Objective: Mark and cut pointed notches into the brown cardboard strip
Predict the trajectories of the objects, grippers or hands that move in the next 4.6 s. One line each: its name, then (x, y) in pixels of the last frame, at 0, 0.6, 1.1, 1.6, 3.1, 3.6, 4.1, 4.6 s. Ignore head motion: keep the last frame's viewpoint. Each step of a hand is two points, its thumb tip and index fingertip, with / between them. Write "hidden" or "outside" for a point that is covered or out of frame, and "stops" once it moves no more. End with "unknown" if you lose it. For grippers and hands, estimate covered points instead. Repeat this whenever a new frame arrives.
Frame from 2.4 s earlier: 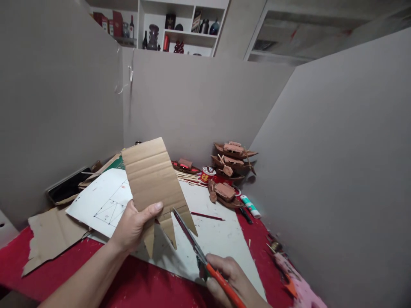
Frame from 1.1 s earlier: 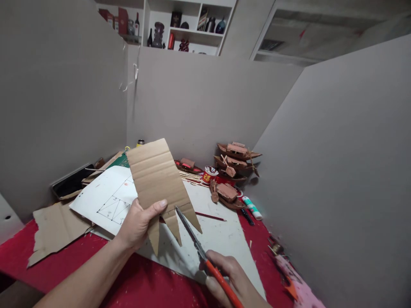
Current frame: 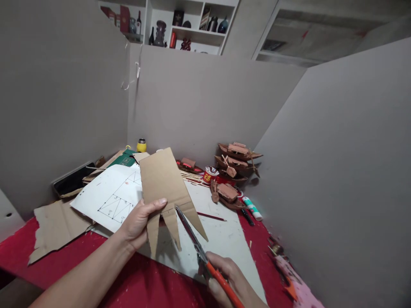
notched brown cardboard strip: (166, 191) (165, 190) (170, 195) (165, 191) (193, 235) (191, 235) (199, 230) (199, 233)
orange and green scissors: (204, 258) (205, 255) (205, 255) (205, 256) (237, 225) (241, 220) (248, 220) (248, 221)
left hand: (169, 202)/(171, 196) (171, 202)/(171, 199) (171, 204)/(174, 203) (172, 205)/(173, 202) (187, 256)/(191, 237) (181, 220)/(178, 228) (186, 246)/(179, 244) (189, 242)/(182, 248)
right hand: (208, 278)/(205, 283) (199, 271)/(214, 279) (200, 272)/(213, 274) (199, 270)/(212, 276) (232, 222)/(222, 228) (220, 218)/(216, 213) (229, 214)/(223, 208) (226, 214)/(221, 208)

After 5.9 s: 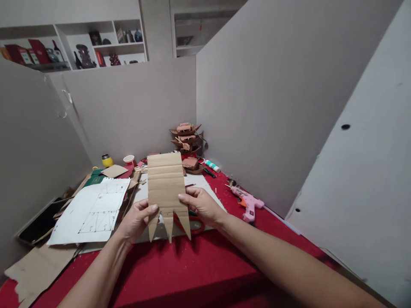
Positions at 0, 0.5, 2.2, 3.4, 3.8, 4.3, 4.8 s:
notched brown cardboard strip: (167, 190) (169, 194) hidden (166, 237) (172, 229) stops
orange and green scissors: (195, 222) hidden (186, 209) (181, 175) (191, 178) stops
red pencil: (190, 185) (190, 185) (190, 185) (190, 185) (176, 186) (179, 175) (175, 195)
clear plastic ruler: hidden (126, 227) (126, 227) (126, 227) (126, 227) (135, 214) (138, 210)
right hand: (178, 197)/(175, 199) (179, 197)/(177, 197) (196, 210)/(188, 199) (184, 186)/(182, 182) (177, 187)/(175, 183) (181, 174)/(183, 178) (176, 196)/(181, 202)

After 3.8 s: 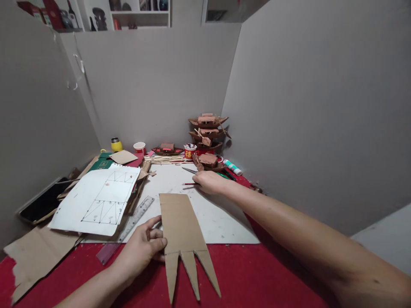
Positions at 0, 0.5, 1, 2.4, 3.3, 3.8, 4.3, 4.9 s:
red pencil: (194, 184) (210, 176) (203, 201) (208, 190) (202, 181) (199, 181) (210, 177) (213, 172)
clear plastic ruler: (130, 223) (143, 209) (146, 205) (184, 225) (182, 204) (190, 213) (190, 211) (188, 206)
left hand: (174, 239)/(166, 216) (145, 222)/(147, 207) (147, 217)/(148, 212) (180, 196)/(178, 194) (181, 192)/(178, 186) (196, 206)/(191, 214) (194, 206)/(192, 215) (192, 207)/(189, 214)
right hand: (191, 184)/(189, 179) (205, 173)/(206, 177) (195, 198)/(199, 205) (200, 191)/(203, 199) (197, 194)/(196, 200) (193, 198)/(195, 202) (204, 184)/(204, 196) (208, 181)/(205, 190)

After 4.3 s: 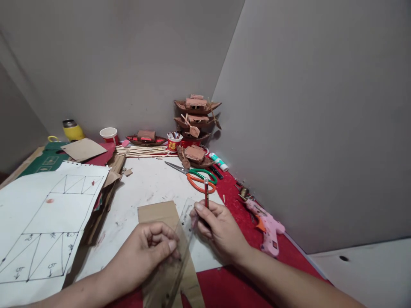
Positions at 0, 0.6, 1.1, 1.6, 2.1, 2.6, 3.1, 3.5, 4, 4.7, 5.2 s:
red pencil: (207, 201) (212, 194) (221, 215) (229, 216) (216, 220) (217, 221) (203, 210) (198, 215) (194, 219) (196, 211) (197, 210)
clear plastic ruler: (177, 255) (174, 249) (189, 243) (184, 249) (182, 247) (184, 251) (158, 251) (158, 262) (159, 270) (163, 268) (162, 255)
left hand: (182, 242)/(177, 248) (178, 244)/(174, 250) (179, 257)/(180, 266) (190, 250)/(183, 265) (184, 239)/(180, 264) (192, 262)/(189, 255) (165, 223)/(160, 213) (162, 243)/(142, 216) (157, 265)/(145, 234) (157, 277)/(161, 230) (157, 275)/(167, 231)
right hand: (195, 202)/(192, 215) (200, 199)/(194, 206) (201, 222)/(196, 228) (199, 224)/(187, 218) (192, 232)/(181, 220) (196, 236)/(192, 225) (185, 213)/(181, 221) (181, 222)/(180, 223) (181, 230)/(180, 228) (185, 218)/(183, 221) (186, 216)/(183, 217)

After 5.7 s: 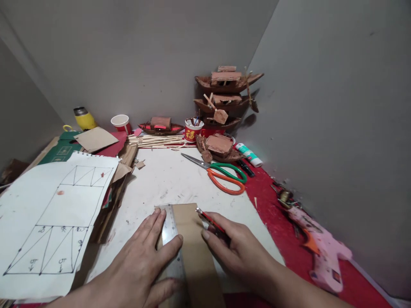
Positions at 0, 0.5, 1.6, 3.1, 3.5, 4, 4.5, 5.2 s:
red pencil: (212, 224) (213, 226) (237, 202) (215, 223) (210, 239) (209, 241) (215, 231) (224, 216)
clear plastic ruler: (173, 261) (174, 263) (189, 232) (198, 250) (196, 263) (188, 262) (184, 260) (183, 262)
left hand: (167, 278)/(183, 239) (168, 278)/(181, 227) (164, 241)/(167, 245) (156, 226)/(168, 227) (159, 225)/(171, 219) (180, 260)/(185, 223) (182, 273)/(182, 229) (178, 271)/(177, 207)
right hand: (204, 231)/(194, 220) (204, 232)/(193, 221) (221, 204)/(209, 209) (209, 243)/(195, 227) (200, 267)/(187, 230) (197, 258)/(184, 239) (199, 240)/(192, 244) (205, 230)/(201, 225)

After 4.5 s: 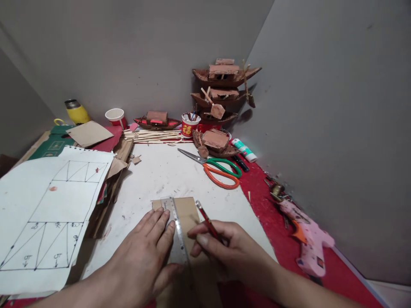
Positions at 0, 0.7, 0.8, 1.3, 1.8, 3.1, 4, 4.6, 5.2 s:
red pencil: (209, 224) (218, 210) (218, 210) (213, 207) (212, 209) (214, 206) (212, 208) (220, 210) (245, 197)
clear plastic ruler: (179, 252) (178, 255) (178, 255) (179, 256) (178, 259) (137, 224) (140, 220) (144, 228) (184, 241)
left hand: (177, 265)/(178, 223) (174, 263)/(172, 202) (174, 263)/(172, 200) (175, 264)/(174, 203) (177, 250)/(180, 202) (150, 186)/(145, 188) (146, 186)/(141, 183) (154, 193)/(151, 196) (184, 237)/(174, 259)
right hand: (193, 233)/(187, 237) (199, 224)/(196, 219) (199, 226)/(195, 217) (198, 221)/(194, 215) (197, 223)/(194, 216) (200, 213)/(199, 221) (197, 221)/(199, 227) (203, 223)/(201, 230) (221, 207)/(223, 214)

